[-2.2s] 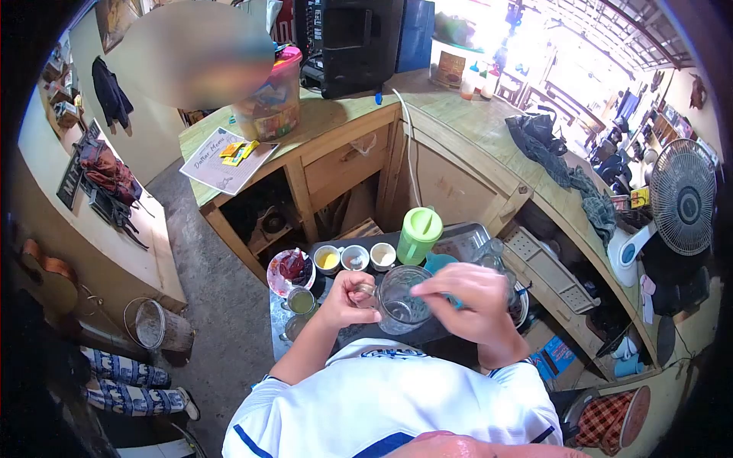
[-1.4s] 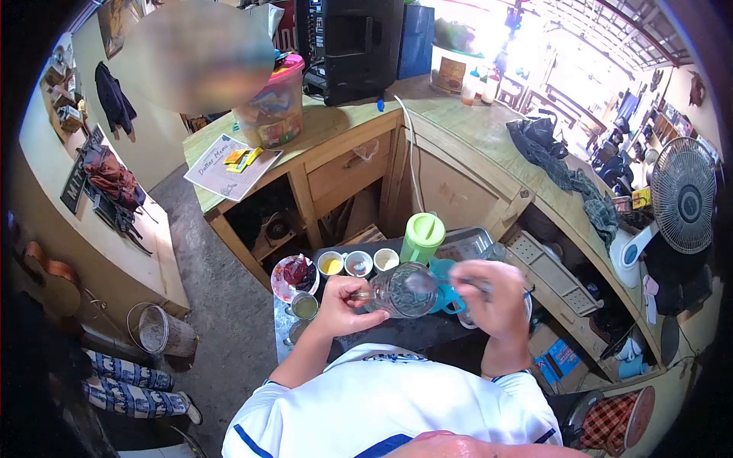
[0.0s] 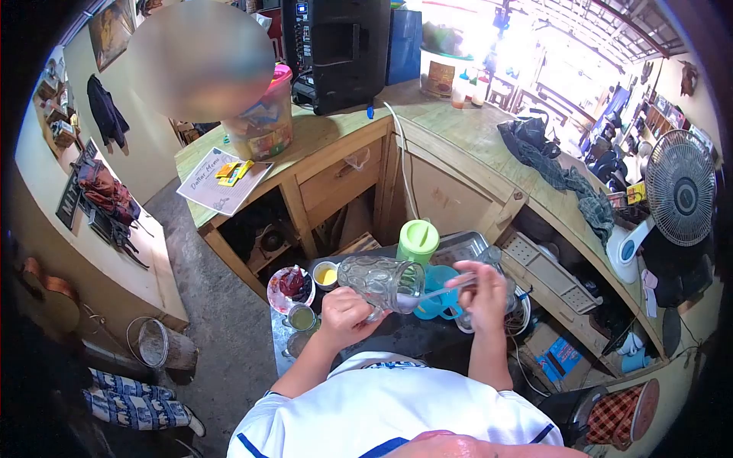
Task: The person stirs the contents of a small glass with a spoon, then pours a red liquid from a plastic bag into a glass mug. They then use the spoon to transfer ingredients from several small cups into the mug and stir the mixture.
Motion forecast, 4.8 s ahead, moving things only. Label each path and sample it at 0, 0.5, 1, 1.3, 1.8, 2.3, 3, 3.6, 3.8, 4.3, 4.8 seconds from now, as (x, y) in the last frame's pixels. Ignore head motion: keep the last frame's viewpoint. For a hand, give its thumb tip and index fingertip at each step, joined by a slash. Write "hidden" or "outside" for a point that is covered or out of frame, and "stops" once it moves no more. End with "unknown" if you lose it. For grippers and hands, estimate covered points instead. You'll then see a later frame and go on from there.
clear glass mug: (381, 283) (391, 288) (399, 293) (400, 293) (411, 303) (410, 312) (411, 321) (408, 307) (412, 305) (404, 294) (393, 282)
long metal spoon: (435, 293) (436, 299) (425, 298) (432, 295) (445, 289) (448, 283) (437, 291) (429, 297) (456, 289) (452, 292) (448, 295)
left hand: (386, 311)/(362, 320) (395, 314)/(372, 319) (400, 319)/(382, 320) (403, 319)/(378, 321) (399, 324)/(367, 322) (393, 328)/(358, 318) (389, 333)/(357, 318) (392, 328)/(356, 320) (396, 326)/(362, 323) (408, 321)/(380, 325) (397, 310)/(373, 319)
right hand: (481, 262)/(451, 268) (479, 273)/(454, 287) (445, 276)/(447, 271) (436, 280)/(429, 271) (463, 268)/(458, 255) (461, 271)/(464, 256) (420, 303)/(431, 291) (443, 289)/(442, 280) (467, 276)/(469, 267) (441, 287)/(446, 281) (473, 296)/(465, 294)

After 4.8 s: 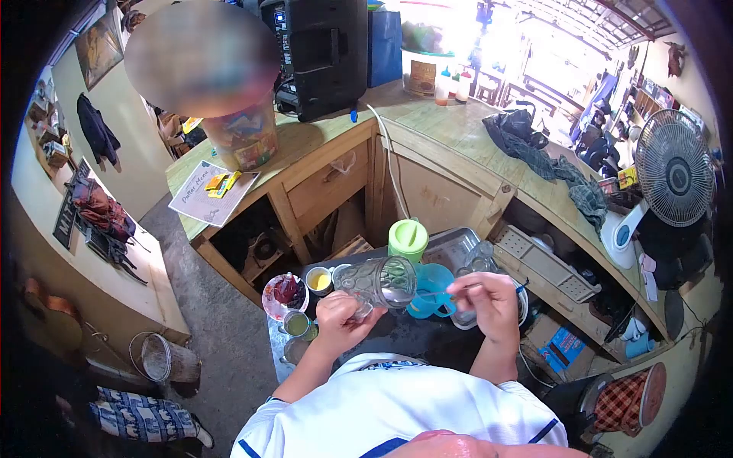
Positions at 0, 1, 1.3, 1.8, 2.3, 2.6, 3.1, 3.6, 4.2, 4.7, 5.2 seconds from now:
clear glass mug: (377, 283) (372, 263) (372, 265) (372, 268) (381, 282) (386, 285) (385, 297) (388, 320) (385, 309) (381, 292) (374, 280)
long metal spoon: (431, 293) (412, 276) (406, 274) (412, 276) (430, 296) (426, 290) (430, 271) (391, 298) (417, 277) (411, 278) (407, 279)
left hand: (383, 310)/(359, 320) (381, 300)/(372, 304) (380, 300)/(371, 305) (380, 298)/(365, 305) (385, 308)/(360, 316) (386, 312)/(351, 317) (369, 315)/(335, 309) (358, 324)/(366, 306) (359, 320)/(338, 310) (371, 318)/(331, 313) (382, 309)/(357, 315)
right hand: (455, 292)/(448, 291) (448, 271)/(425, 277) (451, 267)/(430, 274) (469, 258)/(446, 260) (467, 292)/(450, 291) (434, 292)/(436, 285) (427, 273)/(419, 262) (414, 283)/(404, 281) (428, 276)/(421, 272) (403, 296)/(401, 291) (433, 281)/(431, 276)

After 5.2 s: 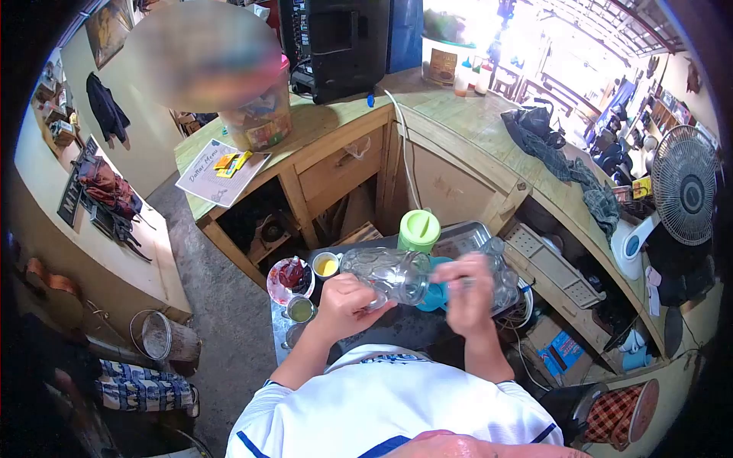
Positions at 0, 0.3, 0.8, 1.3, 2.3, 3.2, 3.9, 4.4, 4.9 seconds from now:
clear glass mug: (386, 273) (379, 264) (376, 263) (375, 262) (382, 269) (387, 269) (388, 259) (398, 265) (393, 272)
long metal spoon: (421, 275) (400, 278) (424, 270) (417, 271) (409, 275) (414, 262) (402, 260) (418, 255) (407, 269)
left hand: (392, 303)/(367, 308) (385, 297)/(374, 301) (382, 295)/(371, 299) (385, 293)/(373, 298) (391, 297)/(372, 302) (389, 292)/(362, 298) (389, 283)/(358, 290) (394, 288)/(364, 295) (391, 296)/(357, 304)
right hand: (449, 279)/(447, 273) (451, 273)/(429, 278) (463, 260)/(434, 262) (462, 251)/(438, 260) (443, 269)/(442, 269) (435, 264)/(433, 256) (415, 267)/(411, 259) (436, 263)/(431, 252) (425, 277)/(419, 270)

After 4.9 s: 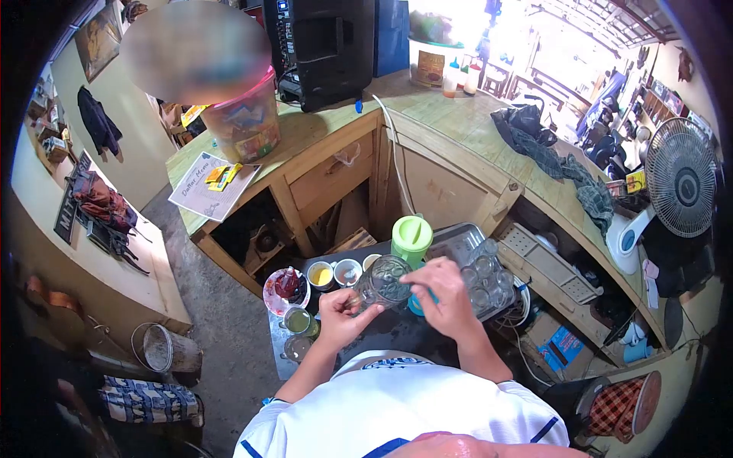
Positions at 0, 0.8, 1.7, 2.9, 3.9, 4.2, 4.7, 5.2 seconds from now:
clear glass mug: (384, 283) (388, 300) (397, 315) (385, 303) (377, 295) (376, 292) (379, 295) (382, 298)
long metal spoon: (396, 281) (413, 300) (441, 296) (412, 311) (428, 295) (427, 295) (418, 296) (398, 301)
left hand: (383, 307)/(349, 315) (382, 323)/(347, 329) (381, 330)/(349, 324) (385, 325)/(353, 330) (382, 321)/(359, 325) (376, 316)/(352, 322) (382, 322)/(357, 326) (386, 321)/(357, 327)
right hand: (415, 288)/(409, 281) (432, 301)/(426, 295) (447, 300)/(444, 294) (425, 308)/(420, 305) (468, 268)/(444, 273) (471, 266)/(444, 270) (452, 270)/(427, 282) (428, 282)/(408, 290)

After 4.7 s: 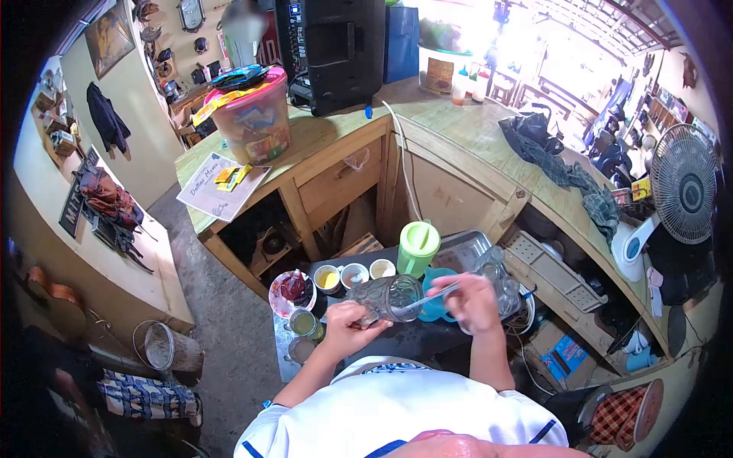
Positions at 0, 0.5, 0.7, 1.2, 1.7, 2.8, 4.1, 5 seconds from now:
long metal spoon: (426, 299) (406, 304) (417, 301) (436, 290) (416, 291) stops
right hand: (460, 273)/(435, 285) (437, 285)/(416, 293) (450, 279)/(428, 281) (462, 278)/(440, 278) (435, 294)/(430, 282) (430, 280)/(430, 272) (425, 284)/(421, 278) (438, 281)/(431, 271)

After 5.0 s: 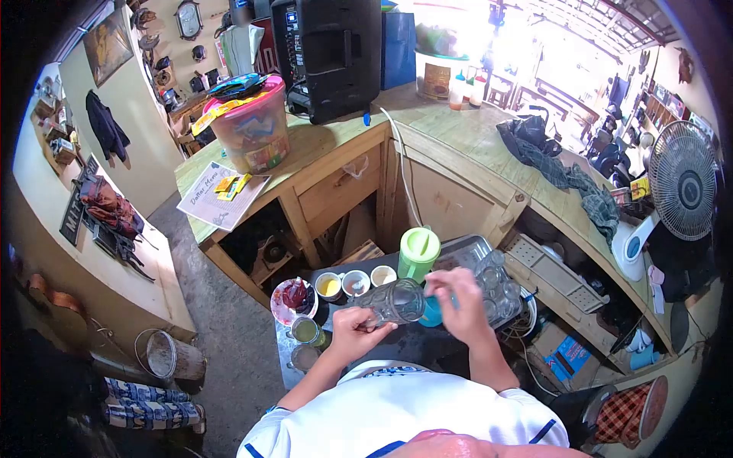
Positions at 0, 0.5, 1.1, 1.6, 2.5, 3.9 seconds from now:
clear glass mug: (388, 302) (393, 302) (395, 312) (390, 306) (371, 290) (382, 290)
left hand: (393, 325)/(366, 331) (394, 323)/(365, 329) (386, 329)/(353, 326) (385, 326)/(353, 329) (381, 315)/(357, 329) (391, 315)/(367, 324)
right hand: (439, 287)/(432, 278) (424, 299)/(416, 289) (421, 301)/(412, 290) (444, 284)/(439, 266) (429, 292)/(409, 291) (452, 268)/(435, 255)

